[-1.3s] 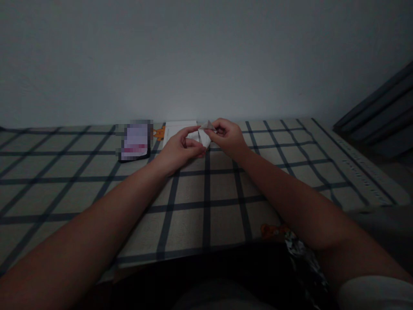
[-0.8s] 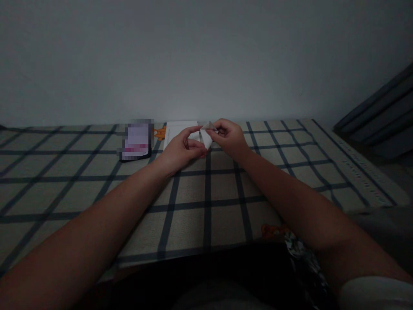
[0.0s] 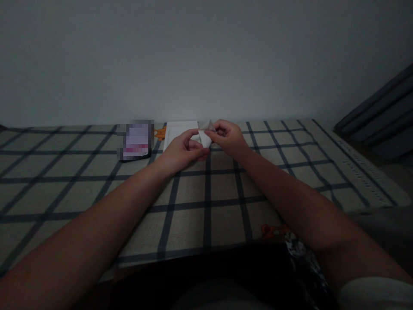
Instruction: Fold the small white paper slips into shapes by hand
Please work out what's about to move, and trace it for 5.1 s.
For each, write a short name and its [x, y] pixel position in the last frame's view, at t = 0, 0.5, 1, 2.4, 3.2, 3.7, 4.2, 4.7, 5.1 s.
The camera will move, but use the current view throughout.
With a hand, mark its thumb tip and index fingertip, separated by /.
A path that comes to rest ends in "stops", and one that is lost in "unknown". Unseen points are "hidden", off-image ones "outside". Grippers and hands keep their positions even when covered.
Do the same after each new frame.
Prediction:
left hand: [209, 153]/[206, 134] [210, 152]/[205, 132] [206, 139]/[201, 128] [203, 144]/[197, 135] [201, 139]/[196, 125] [199, 131]/[195, 136] [205, 138]/[197, 145] stops
right hand: [203, 132]/[212, 135] [200, 137]/[207, 138] [202, 135]/[207, 136] [202, 138]/[201, 131] [202, 138]/[203, 128] [201, 135]/[204, 138] stops

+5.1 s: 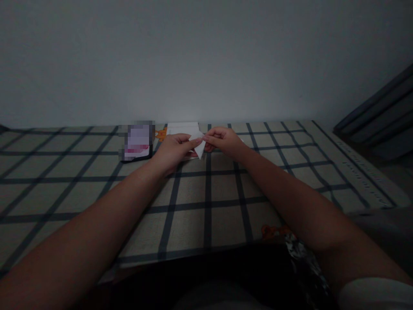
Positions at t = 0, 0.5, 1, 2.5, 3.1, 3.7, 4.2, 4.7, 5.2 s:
left hand: [206, 139]/[199, 147] [206, 141]/[198, 149] [208, 142]/[196, 149] [193, 132]/[190, 140] [205, 138]/[199, 141] [196, 136]/[192, 140] [199, 138]/[197, 141] [199, 140]/[197, 144] [202, 145]/[201, 145]
right hand: [199, 137]/[205, 141] [201, 133]/[209, 137] [201, 137]/[205, 138] [203, 138]/[200, 128] [202, 134]/[206, 132] [202, 142]/[201, 136] [200, 146]/[198, 142] [201, 151]/[197, 146] [204, 152]/[200, 148]

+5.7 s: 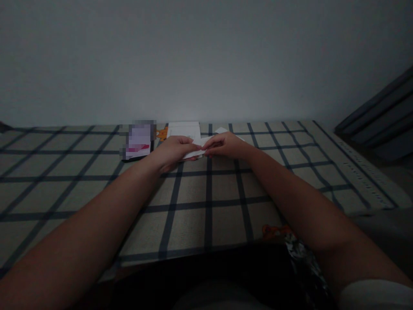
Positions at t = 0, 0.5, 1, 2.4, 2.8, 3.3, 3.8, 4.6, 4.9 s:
left hand: [205, 148]/[201, 150] [202, 146]/[201, 147] [203, 145]/[203, 143] [206, 145]/[201, 143] [206, 144]/[201, 139] [208, 145]/[201, 140] [203, 141]/[199, 143] [207, 145]/[201, 145] [208, 146]/[202, 146]
right hand: [205, 155]/[202, 152] [204, 153]/[201, 150] [203, 146]/[202, 146] [203, 144]/[206, 141] [204, 138]/[206, 126] [204, 140]/[206, 143] [203, 141]/[206, 144] [203, 141]/[208, 144] [204, 138]/[210, 146]

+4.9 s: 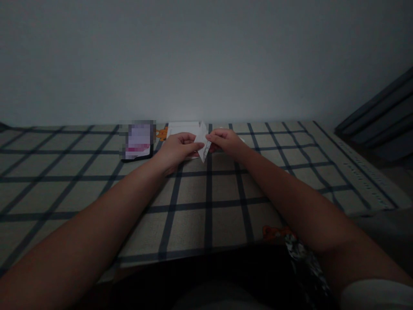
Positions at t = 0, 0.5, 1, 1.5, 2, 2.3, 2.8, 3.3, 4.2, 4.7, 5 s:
small folded white origami paper: [203, 141] [197, 138] [198, 137] [197, 138] [195, 136] [193, 137] [191, 136] [192, 135] [192, 138] stops
left hand: [207, 146]/[202, 146] [204, 140]/[197, 139] [204, 140]/[197, 137] [202, 136]/[198, 137] [202, 133]/[196, 135] [206, 140]/[201, 137] [202, 136]/[197, 135] [204, 135]/[199, 135] [197, 127]/[195, 134] [201, 132]/[199, 137] [206, 142]/[200, 147]

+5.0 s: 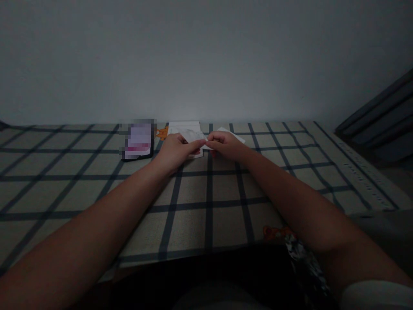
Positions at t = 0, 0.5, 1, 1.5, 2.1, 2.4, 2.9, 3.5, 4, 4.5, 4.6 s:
left hand: [207, 142]/[201, 146] [204, 141]/[200, 144] [203, 138]/[199, 141] [201, 132]/[197, 136] [197, 130]/[196, 133] [201, 136]/[196, 139] [200, 137]/[195, 145] [202, 138]/[197, 146] [202, 136]/[195, 143] [203, 140]/[200, 143] [204, 140]/[202, 143]
right hand: [205, 144]/[210, 149] [208, 146]/[208, 147] [207, 142]/[209, 148] [205, 144]/[212, 151] [206, 143]/[213, 151] [203, 145]/[207, 139] [201, 150]/[204, 148] [200, 152]/[205, 149] [202, 146]/[202, 146] stops

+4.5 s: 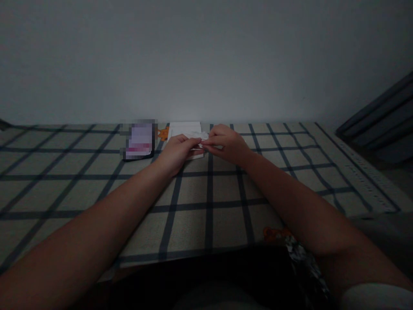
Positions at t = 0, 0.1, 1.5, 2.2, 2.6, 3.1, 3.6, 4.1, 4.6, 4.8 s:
left hand: [204, 140]/[201, 143] [204, 141]/[202, 143] [204, 135]/[202, 138] [207, 142]/[205, 144] [205, 135]/[205, 140] [207, 141]/[206, 144] [208, 144]/[202, 150] [208, 146]/[198, 152] [204, 140]/[193, 146] [204, 141]/[195, 146]
right hand: [204, 146]/[204, 148] [204, 147]/[204, 149] [204, 145]/[207, 148] [205, 140]/[206, 142] [206, 133]/[211, 132] [206, 137]/[211, 138] [204, 140]/[211, 140] [204, 143]/[210, 143] [205, 141]/[206, 140] [200, 146]/[207, 145]

